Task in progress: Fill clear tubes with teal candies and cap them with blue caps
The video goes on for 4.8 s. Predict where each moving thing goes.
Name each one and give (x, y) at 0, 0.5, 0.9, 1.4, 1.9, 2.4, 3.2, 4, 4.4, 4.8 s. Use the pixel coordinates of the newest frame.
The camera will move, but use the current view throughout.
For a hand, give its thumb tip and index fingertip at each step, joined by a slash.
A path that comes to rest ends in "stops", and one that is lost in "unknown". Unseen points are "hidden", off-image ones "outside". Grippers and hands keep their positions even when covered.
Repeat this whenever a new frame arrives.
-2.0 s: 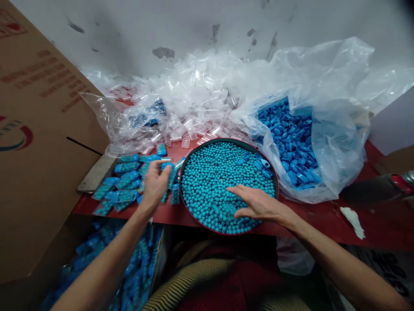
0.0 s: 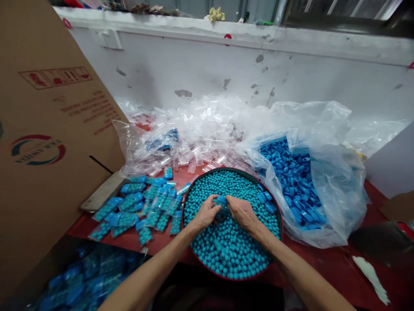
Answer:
clear tube of teal candies: (219, 208) (221, 210) (220, 210) (221, 215) (221, 212) (221, 217) (219, 218) hidden hidden hidden
left hand: (223, 207)/(221, 198) (225, 208)/(224, 195) (225, 209)/(224, 193) (226, 211)/(226, 203) (226, 206)/(225, 192) (227, 210)/(225, 202) (224, 206)/(222, 202) (214, 217)/(218, 205) (235, 222)/(236, 224) (233, 222)/(232, 222)
right hand: (230, 205)/(227, 205) (230, 205)/(227, 208) (229, 205)/(225, 204) (232, 214)/(229, 212) (221, 216)/(222, 197) (222, 219)/(221, 203) (217, 224)/(215, 201) (232, 231)/(228, 219) (233, 227)/(235, 222) (245, 224)/(247, 222)

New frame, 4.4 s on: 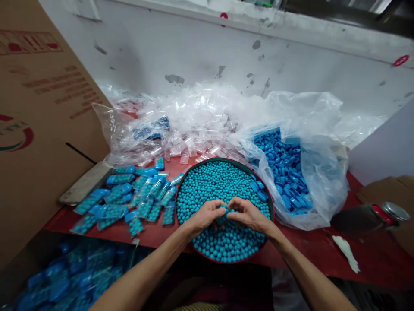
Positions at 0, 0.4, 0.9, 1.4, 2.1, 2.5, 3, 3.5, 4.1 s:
clear tube of teal candies: (223, 216) (220, 213) (219, 213) (220, 209) (214, 212) (216, 208) (219, 217) (214, 215) (138, 189)
blue plastic cap: (254, 187) (254, 187) (248, 188) (225, 199) (216, 202) (217, 201) (218, 205) (213, 202) (135, 183)
left hand: (228, 210)/(229, 211) (227, 209)/(226, 209) (224, 205)/(222, 204) (223, 206)/(222, 196) (221, 206)/(220, 198) (221, 210)/(220, 194) (226, 209)/(224, 204) (221, 205)/(219, 195) (142, 187)/(144, 181)
right hand: (227, 214)/(228, 210) (238, 211)/(239, 209) (241, 196)/(245, 194) (230, 206)/(223, 203) (228, 212)/(220, 206) (222, 207)/(219, 196) (214, 225)/(216, 199) (213, 232)/(216, 196) (170, 217)/(165, 176)

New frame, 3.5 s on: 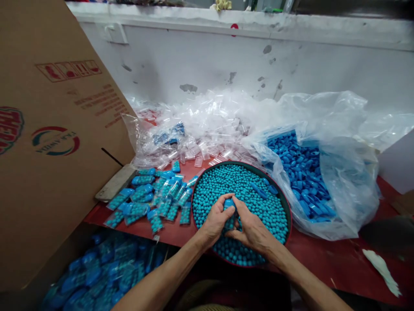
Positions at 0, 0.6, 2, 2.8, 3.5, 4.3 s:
clear tube of teal candies: (230, 217) (160, 189) hidden hidden hidden hidden
blue plastic cap: (229, 204) (159, 183) hidden hidden hidden hidden
pile of capped candy tubes: (152, 197) (152, 197) (134, 211) (117, 215) (118, 218) (133, 245)
left hand: (236, 207)/(234, 198) (164, 187)/(166, 182) (190, 250)/(194, 241) (113, 267)/(116, 254) (137, 223)/(138, 209) (160, 260)/(163, 242)
right hand: (229, 234)/(231, 198) (188, 216)/(183, 177) (149, 225)/(131, 209) (142, 227)/(136, 219) (143, 206)/(133, 203) (162, 230)/(152, 229)

